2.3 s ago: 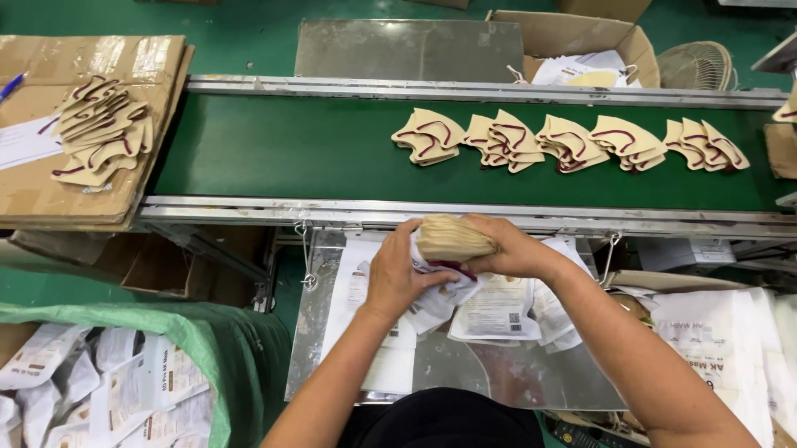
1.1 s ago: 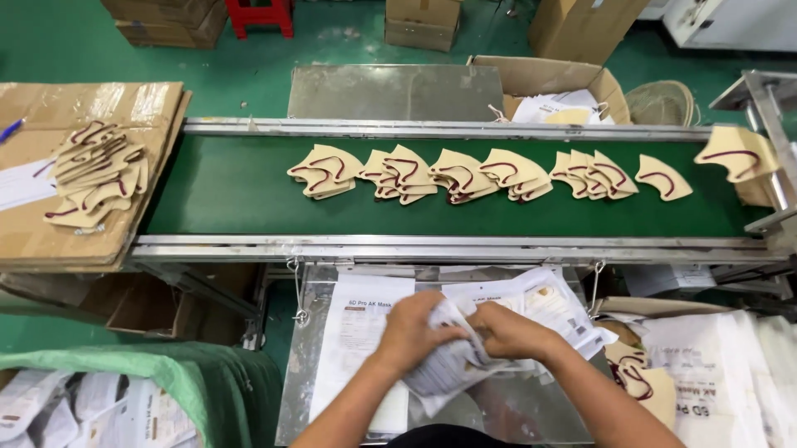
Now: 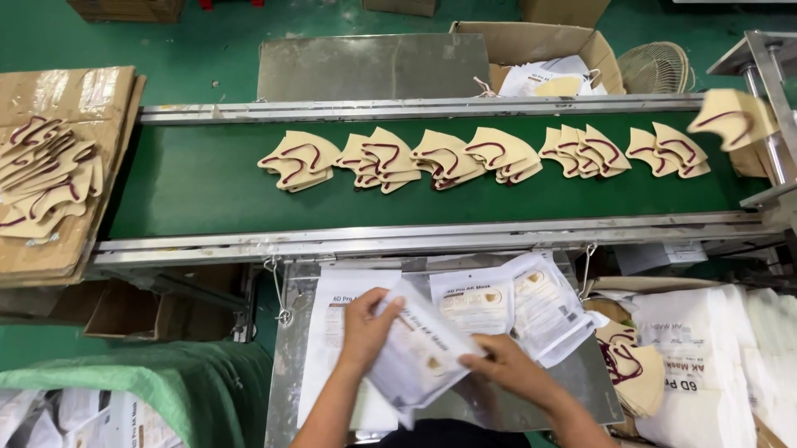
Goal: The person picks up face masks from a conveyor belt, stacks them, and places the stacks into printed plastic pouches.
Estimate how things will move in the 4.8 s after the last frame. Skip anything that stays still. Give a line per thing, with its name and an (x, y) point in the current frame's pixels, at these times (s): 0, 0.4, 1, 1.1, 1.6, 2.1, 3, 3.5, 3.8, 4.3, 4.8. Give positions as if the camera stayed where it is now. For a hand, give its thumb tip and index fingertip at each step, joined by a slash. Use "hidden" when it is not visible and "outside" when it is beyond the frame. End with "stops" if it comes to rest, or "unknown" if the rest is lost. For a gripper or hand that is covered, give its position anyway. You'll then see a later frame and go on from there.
printed white plastic pouch: (417, 352) (458, 316) stops
stack of beige face masks: (405, 159) (400, 157) (330, 170) (317, 173) (331, 179) (366, 201) (396, 180) (405, 190) (384, 193) (348, 202) (405, 202)
printed white plastic pouch: (342, 342) (342, 342) (342, 342) (342, 342) (342, 342) (342, 342) (342, 342) (342, 342) (342, 342) (342, 342) (360, 341)
left hand: (402, 302)/(402, 304) (456, 302)/(443, 280) (273, 170)/(247, 173) (268, 175)/(240, 177) (331, 174)/(318, 162) (372, 224)/(350, 168) (392, 180)/(373, 125) (403, 208)/(402, 156) (383, 212)/(368, 146) (343, 213)/(336, 159) (350, 291)/(351, 283)
right hand: (460, 360)/(456, 362) (490, 174)/(501, 144) (394, 148)/(394, 136) (332, 164)/(345, 144) (340, 220)/(340, 165) (355, 222)/(349, 149) (390, 180)/(398, 157) (398, 212)/(402, 157) (385, 209)/(396, 157) (339, 215)/(334, 187) (419, 197)/(413, 178)

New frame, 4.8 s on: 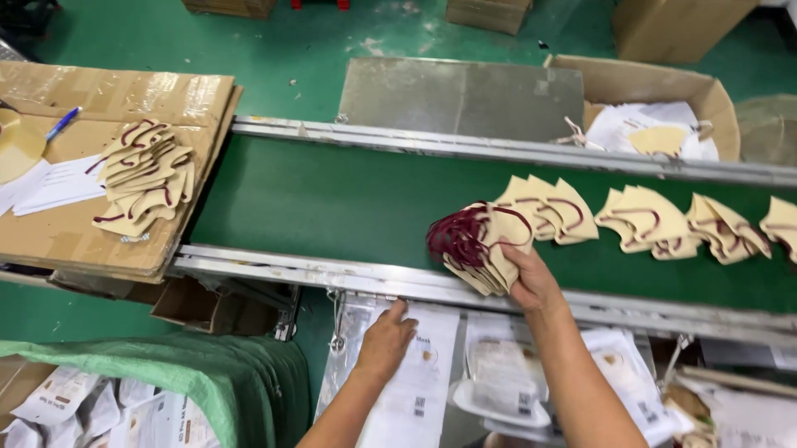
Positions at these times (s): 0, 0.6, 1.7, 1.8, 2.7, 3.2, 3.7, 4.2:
stack of beige face masks: (486, 246) (559, 328) (533, 390) (523, 372) (504, 377) (467, 341) (485, 340) (488, 360)
printed white plastic pouch: (408, 373) (427, 345) (449, 376) (452, 394) (439, 395) (441, 372) (457, 361) (466, 388)
left hand: (412, 327)/(413, 319) (433, 357)/(437, 355) (477, 401)/(489, 380) (482, 427)/(491, 414) (452, 419)/(457, 411) (479, 399)/(479, 390) (479, 396)/(437, 316) (480, 413)/(464, 367)
right hand: (502, 245)/(496, 222) (565, 327)/(576, 292) (542, 397)/(512, 344) (523, 376)/(503, 340) (515, 386)/(487, 338) (480, 366)/(472, 324) (501, 386)/(483, 347) (501, 401)/(492, 387)

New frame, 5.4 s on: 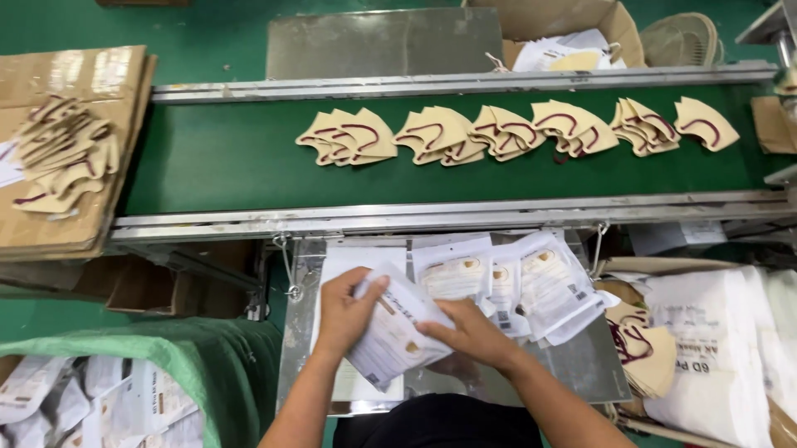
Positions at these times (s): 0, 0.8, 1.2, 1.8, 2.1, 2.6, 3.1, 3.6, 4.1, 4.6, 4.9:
pile of filled printed pouches: (529, 289) (529, 313) (422, 289) outside hidden hidden hidden hidden hidden hidden hidden
printed white plastic pouch: (396, 326) (476, 290) (385, 276) outside hidden hidden hidden hidden hidden hidden hidden
stack of beige face masks: (461, 134) (461, 134) (461, 134) (461, 134) (461, 134) (382, 153) (338, 155) (352, 163) (418, 169) (410, 171) (377, 181)
left hand: (386, 282)/(386, 283) (465, 300)/(438, 302) (361, 326)/(354, 303) outside (112, 298)/(102, 292) (275, 136)/(226, 130) (282, 154)/(245, 154) (327, 145)/(330, 148) (416, 183)/(405, 129) (402, 187)/(397, 129) (375, 191)/(365, 146)
right hand: (418, 329)/(413, 320) (557, 318)/(567, 295) (464, 263)/(451, 230) (154, 362)/(146, 308) (428, 193)/(429, 178) (487, 145)/(490, 120) (372, 132)/(386, 120) (352, 190)/(345, 149) (403, 187)/(414, 103) (391, 187)/(406, 124) (363, 184)/(372, 143)

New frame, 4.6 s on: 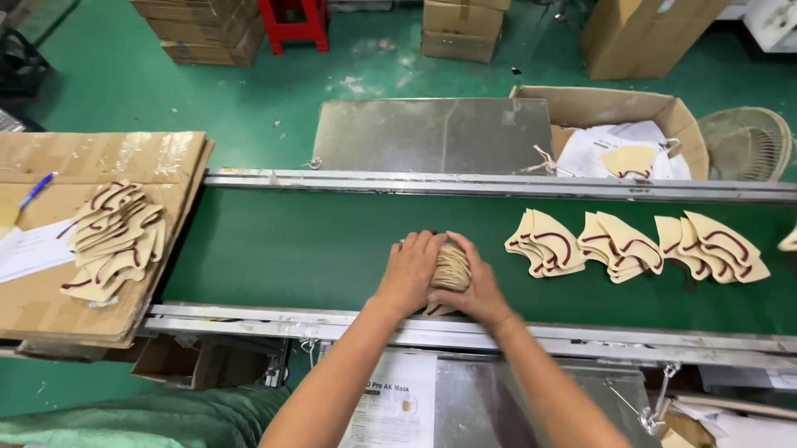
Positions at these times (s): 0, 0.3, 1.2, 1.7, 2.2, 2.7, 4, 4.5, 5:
stack of beige face masks: (450, 270) (413, 277) (511, 418) outside (499, 430) (494, 426) (511, 400) (510, 421) outside
printed white plastic pouch: (392, 402) (392, 402) (392, 402) (392, 402) (395, 446) outside outside outside outside
left hand: (441, 293)/(441, 235) (411, 293)/(405, 246) (460, 406)/(453, 346) outside/(507, 434) (386, 394)/(382, 388) outside outside outside/(477, 420) outside
right hand: (429, 298)/(451, 232) (400, 291)/(413, 247) (493, 404)/(500, 385) outside/(511, 428) (516, 434)/(510, 398) outside/(481, 399) (516, 420)/(512, 374) outside/(506, 423) outside

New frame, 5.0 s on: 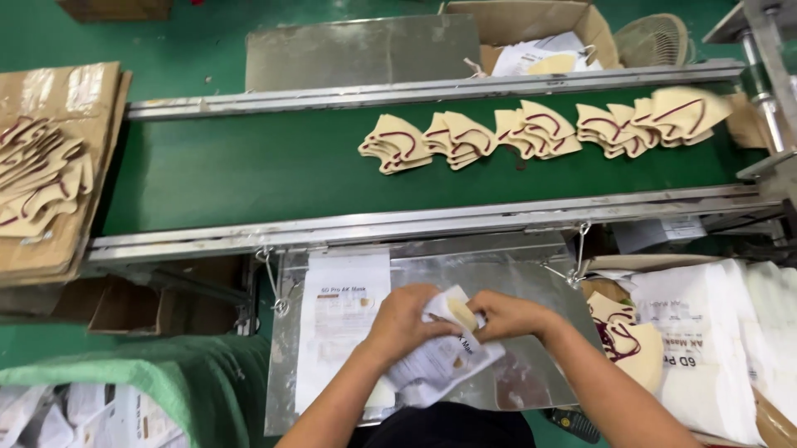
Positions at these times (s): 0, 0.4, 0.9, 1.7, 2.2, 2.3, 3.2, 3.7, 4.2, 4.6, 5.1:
printed white plastic pouch: (442, 355) (442, 320) (440, 329) (456, 267) (442, 288) (442, 289) (454, 235) stops
stack of beige face masks: (511, 134) (511, 134) (511, 134) (511, 134) (511, 134) (511, 134) (511, 134) (329, 134) (251, 130) (275, 130) (366, 139)
left hand: (453, 328)/(440, 298) (447, 313)/(442, 305) (420, 293)/(416, 291) (451, 266)/(445, 263) (432, 261)/(425, 262) (418, 254)/(415, 255) (435, 297)/(427, 278) (403, 283)/(403, 272) (231, 138)/(197, 141) (281, 139)/(293, 156) (384, 195)/(369, 135)
right hand: (470, 335)/(457, 324) (455, 324)/(445, 316) (424, 305)/(424, 291) (453, 281)/(454, 273) (471, 313)/(482, 315) (479, 317)/(489, 321) (498, 152)/(502, 145) (431, 134)/(431, 124) (301, 157)/(312, 126) (315, 170)/(312, 130) (373, 190)/(378, 112)

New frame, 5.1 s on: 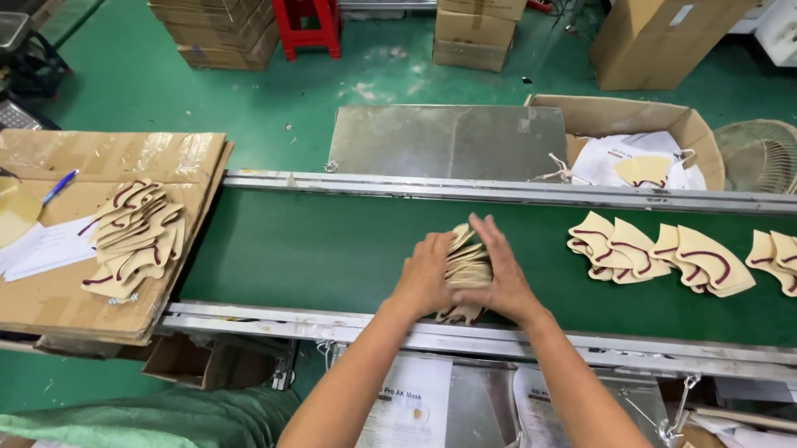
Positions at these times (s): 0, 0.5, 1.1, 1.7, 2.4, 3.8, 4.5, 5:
stack of beige face masks: (466, 271) (479, 268) (486, 348) outside outside (494, 429) outside (495, 403)
printed white plastic pouch: (408, 404) (408, 404) (408, 404) (408, 404) (408, 404) outside outside outside
left hand: (461, 303)/(452, 237) (467, 296)/(465, 236) (385, 322)/(369, 297) outside/(463, 404) outside outside/(457, 441) outside/(474, 441) outside
right hand: (452, 299)/(468, 221) (453, 281)/(473, 240) (503, 301)/(487, 288) outside/(485, 417) outside (490, 432)/(488, 387) outside/(548, 446) (496, 410)/(493, 372)

